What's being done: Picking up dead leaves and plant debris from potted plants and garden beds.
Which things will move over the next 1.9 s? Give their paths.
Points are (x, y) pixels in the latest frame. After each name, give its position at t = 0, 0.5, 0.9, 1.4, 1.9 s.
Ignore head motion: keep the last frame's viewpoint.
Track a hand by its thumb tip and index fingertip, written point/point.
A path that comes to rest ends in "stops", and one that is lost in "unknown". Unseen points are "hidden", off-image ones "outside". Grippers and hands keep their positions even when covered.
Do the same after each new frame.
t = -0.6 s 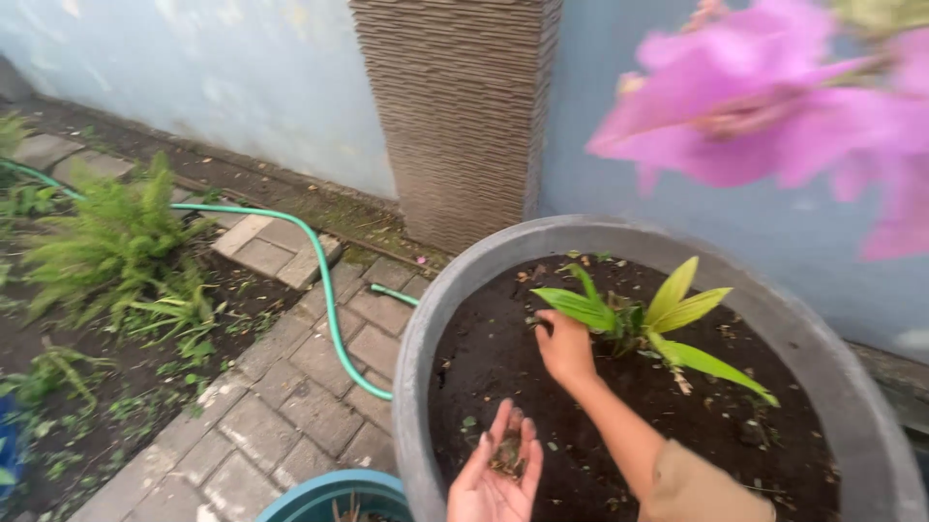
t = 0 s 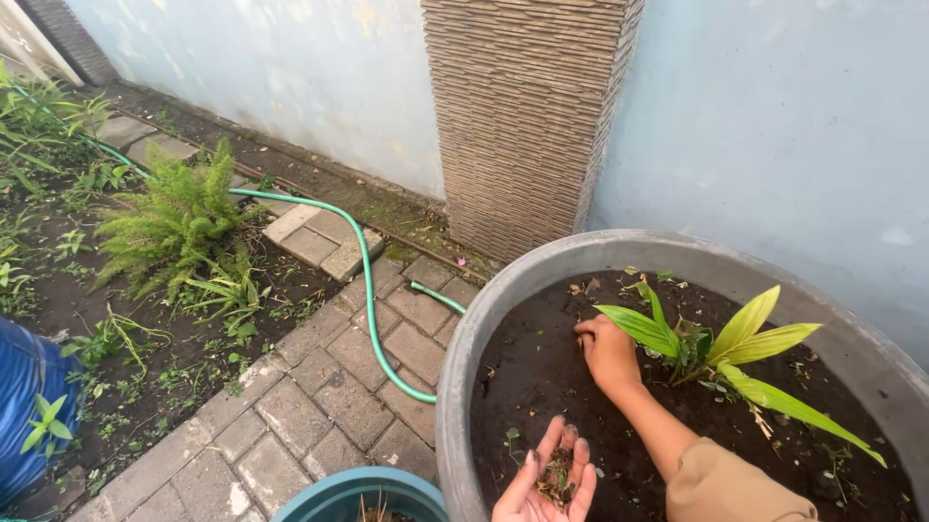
right hand: (584, 334)/(576, 328) (586, 325)/(581, 318) (599, 301)/(585, 272) (589, 301)/(586, 296) (620, 388)/(608, 382)

